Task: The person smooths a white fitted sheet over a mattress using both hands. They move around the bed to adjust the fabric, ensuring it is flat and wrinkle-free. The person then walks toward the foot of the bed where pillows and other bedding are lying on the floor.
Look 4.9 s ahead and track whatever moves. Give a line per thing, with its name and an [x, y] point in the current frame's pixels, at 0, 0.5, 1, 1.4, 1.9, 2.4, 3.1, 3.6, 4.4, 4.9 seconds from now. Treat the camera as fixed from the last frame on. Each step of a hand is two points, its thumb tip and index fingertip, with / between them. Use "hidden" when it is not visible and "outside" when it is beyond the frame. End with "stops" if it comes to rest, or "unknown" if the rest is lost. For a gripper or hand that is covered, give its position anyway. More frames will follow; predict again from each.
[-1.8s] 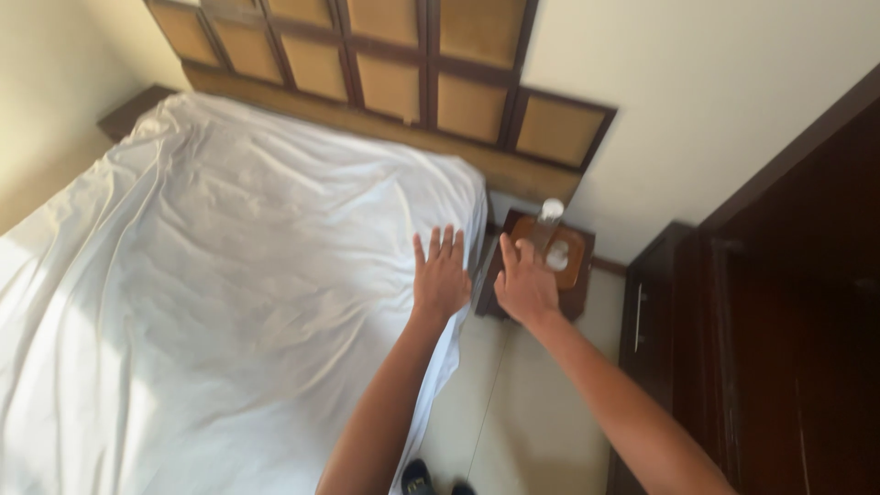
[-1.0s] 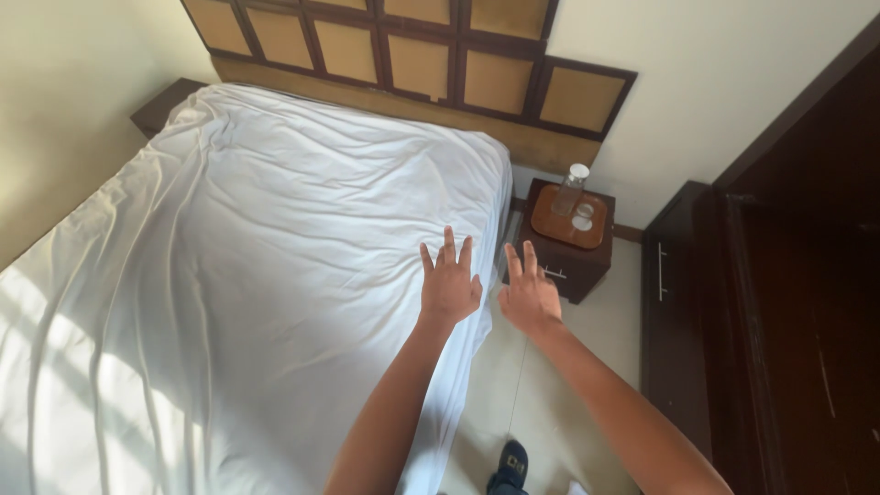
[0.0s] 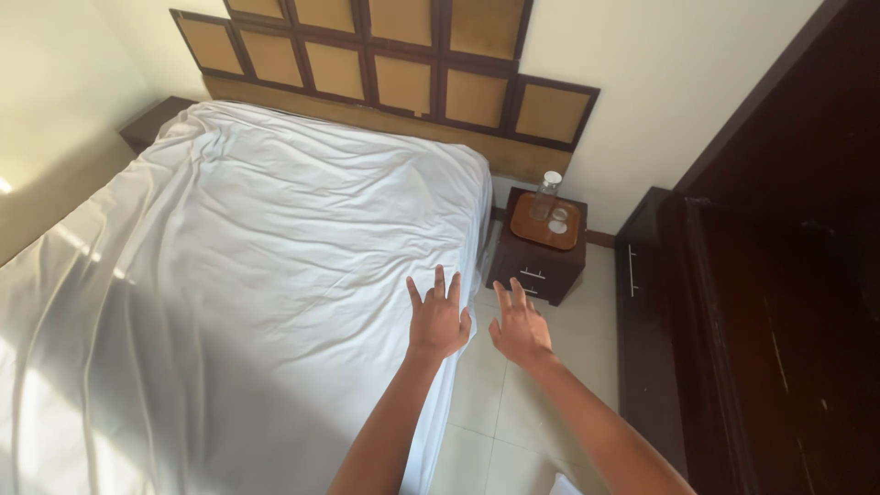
left hand: [463, 311]/[452, 273] [440, 363]/[432, 318] [420, 419]/[414, 371] [413, 475]/[406, 419] outside/[373, 488] outside outside outside outside outside
right hand: [495, 322]/[501, 282] [465, 374]/[471, 333] [459, 427]/[467, 382] [459, 474]/[466, 426] outside outside outside outside outside outside

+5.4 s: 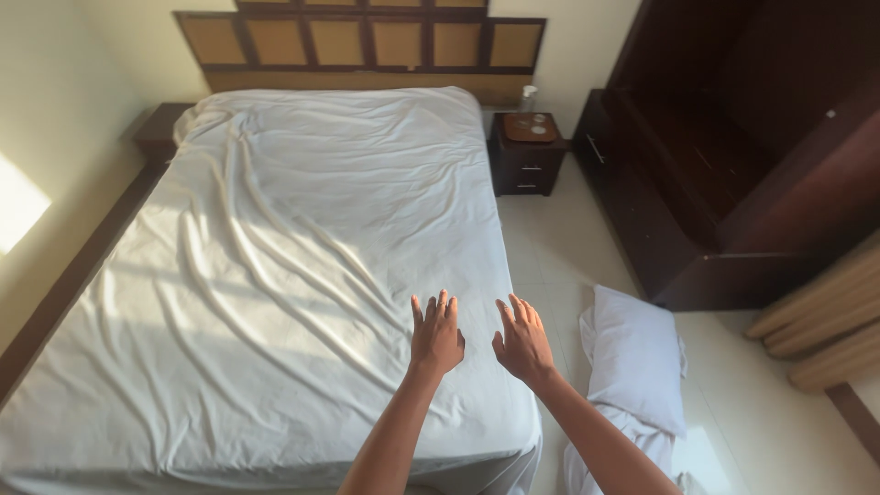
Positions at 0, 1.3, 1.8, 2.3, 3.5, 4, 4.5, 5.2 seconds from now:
left hand: [452, 332]/[448, 299] [368, 323]/[365, 302] [313, 318]/[313, 295] [277, 329]/[280, 304] [181, 332]/[195, 307] [128, 340]/[145, 315] [98, 346]/[114, 321] [6, 329]/[26, 305]
right hand: [499, 333]/[500, 300] [430, 322]/[441, 291] [354, 314]/[370, 284] [314, 326]/[332, 297] [193, 323]/[214, 297] [149, 338]/[169, 312] [113, 342]/[135, 315] [0, 327]/[19, 300]

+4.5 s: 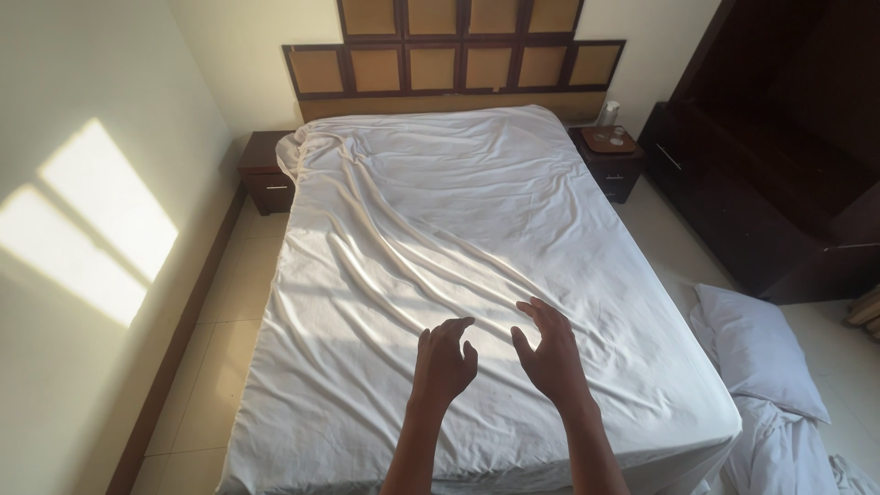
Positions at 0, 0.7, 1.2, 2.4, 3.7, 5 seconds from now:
left hand: [466, 344]/[468, 320] [358, 344]/[363, 319] [345, 353]/[348, 326] [235, 349]/[249, 325] [199, 312]/[212, 291] [243, 288]/[263, 274]
right hand: [514, 332]/[521, 304] [401, 334]/[412, 305] [387, 348]/[397, 320] [269, 349]/[284, 322] [204, 310]/[222, 287] [245, 286]/[265, 271]

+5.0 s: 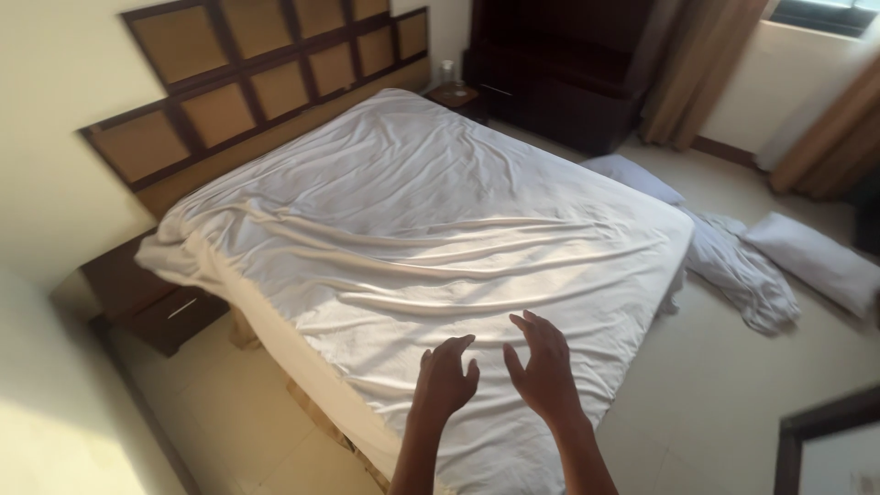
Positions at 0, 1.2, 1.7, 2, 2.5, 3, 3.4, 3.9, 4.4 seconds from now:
left hand: [473, 363]/[470, 338] [414, 359]/[419, 334] [350, 328]/[359, 306] [319, 315]/[328, 295] [301, 293]/[308, 273] [268, 279]/[275, 261] [223, 259]/[234, 244] [202, 221]/[213, 209] [183, 195]/[192, 183]
right hand: [507, 347]/[516, 318] [455, 364]/[467, 336] [387, 332]/[401, 307] [348, 319]/[362, 294] [323, 287]/[335, 265] [283, 269]/[292, 247] [237, 250]/[248, 229] [217, 213]/[228, 194] [189, 181]/[199, 165]

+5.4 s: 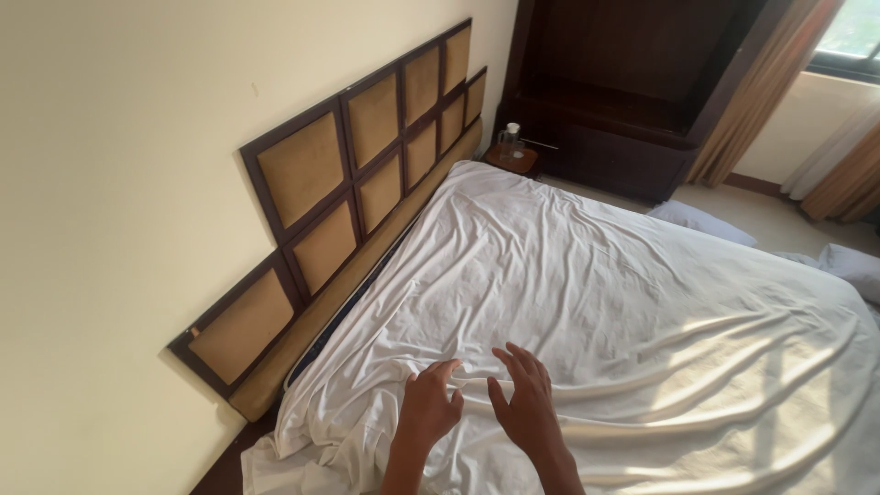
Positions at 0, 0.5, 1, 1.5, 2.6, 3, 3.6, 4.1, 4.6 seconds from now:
left hand: [456, 391]/[455, 361] [402, 370]/[398, 344] [345, 365]/[341, 346] [281, 361]/[269, 346] [286, 410]/[285, 390] [281, 373]/[277, 357] [306, 411]/[294, 396] [354, 446]/[346, 421] [339, 454]/[333, 431]
right hand: [492, 381]/[497, 350] [435, 355]/[438, 323] [375, 348]/[377, 319] [313, 344]/[311, 321] [304, 383]/[298, 374] [294, 350]/[289, 342] [327, 411]/[323, 395] [355, 453]/[367, 424] [356, 469]/[363, 436]

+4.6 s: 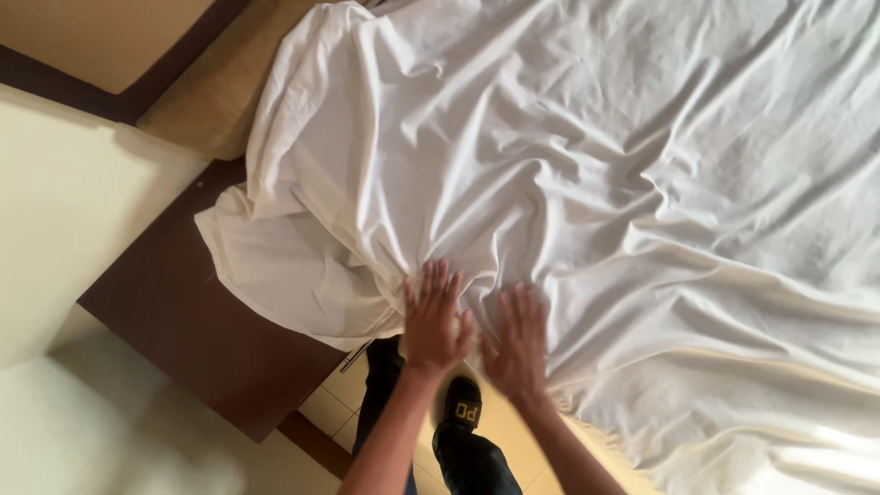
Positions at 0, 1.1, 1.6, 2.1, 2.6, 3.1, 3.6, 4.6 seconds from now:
left hand: [467, 309]/[461, 271] [603, 366]/[611, 331] [614, 416]/[629, 376] [651, 426]/[659, 378] outside outside outside outside
right hand: [482, 333]/[504, 292] [623, 334]/[646, 308] [639, 387]/[665, 358] [687, 424]/[709, 393] outside outside outside outside

